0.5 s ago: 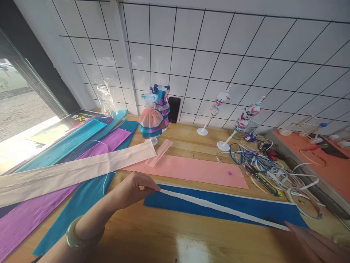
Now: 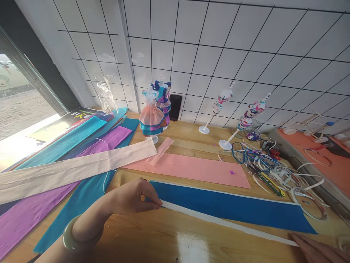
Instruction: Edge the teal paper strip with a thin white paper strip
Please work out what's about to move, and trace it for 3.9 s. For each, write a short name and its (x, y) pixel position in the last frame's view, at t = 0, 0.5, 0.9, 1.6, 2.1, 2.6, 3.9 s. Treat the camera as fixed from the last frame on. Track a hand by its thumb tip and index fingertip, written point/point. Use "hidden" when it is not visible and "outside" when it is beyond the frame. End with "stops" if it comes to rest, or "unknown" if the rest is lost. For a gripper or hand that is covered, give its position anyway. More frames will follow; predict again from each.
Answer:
wide translucent white strip: (224, 223) (221, 231) (244, 237) (176, 222) (182, 217) (192, 236) (207, 238)
left hand: (159, 208)/(165, 210) (153, 221)/(153, 223) (158, 218)/(156, 211) (162, 223)/(161, 220) (156, 216)/(156, 216) (163, 205)/(165, 202) (171, 212)/(171, 202)

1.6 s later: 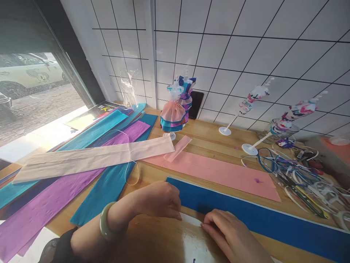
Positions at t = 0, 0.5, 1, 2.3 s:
wide translucent white strip: (194, 221) (200, 218) (210, 239) (227, 245)
left hand: (181, 220)/(179, 217) (175, 212)/(174, 211) (183, 202)/(184, 200) (189, 210)/(188, 201)
right hand: (205, 223)/(206, 230) (208, 220)/(211, 232) (216, 235)/(216, 247) (214, 215)/(212, 212)

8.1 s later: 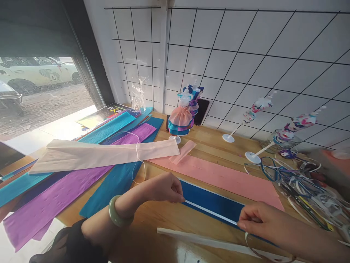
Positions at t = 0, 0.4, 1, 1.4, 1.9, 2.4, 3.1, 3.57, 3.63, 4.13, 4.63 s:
roll of thin white tape: (268, 248) (239, 262) (270, 222) (237, 177) (233, 177) stops
left hand: (185, 203)/(182, 202) (182, 224)/(183, 209) (190, 197)/(187, 191) (181, 172)/(180, 175) (184, 177)/(187, 179) (195, 208)/(192, 199) (196, 210)/(192, 199) stops

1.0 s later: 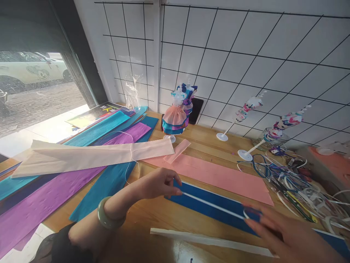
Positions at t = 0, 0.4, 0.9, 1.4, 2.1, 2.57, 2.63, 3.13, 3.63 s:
roll of thin white tape: (260, 218) (230, 175) (225, 175) stops
left hand: (182, 196)/(181, 190) (175, 171)/(174, 174) (178, 176)/(181, 178) (188, 207)/(186, 198) (189, 209)/(186, 198) stops

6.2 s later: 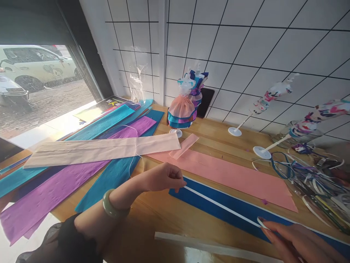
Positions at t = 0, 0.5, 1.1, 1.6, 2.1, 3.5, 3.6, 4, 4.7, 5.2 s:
roll of thin white tape: (268, 225) (280, 258) outside (282, 261) (272, 247) (264, 245) (264, 246) (264, 244) (267, 253) (267, 260)
left hand: (187, 185)/(179, 191) (181, 190)/(175, 194) (185, 189)/(175, 194) (179, 189)/(172, 193) (178, 190)/(172, 195) (180, 188)/(176, 192) (180, 188)/(176, 192) (180, 190)/(176, 194) (182, 193)/(177, 199) (181, 194)/(176, 199)

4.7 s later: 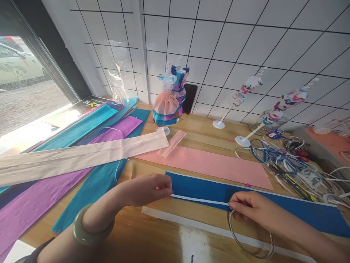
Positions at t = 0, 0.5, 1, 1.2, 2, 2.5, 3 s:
left hand: (172, 191)/(167, 198) (171, 192)/(167, 198) (170, 190)/(165, 197) (169, 190)/(165, 197) (165, 192)/(160, 195) (164, 192)/(156, 197) (163, 193)/(154, 195)

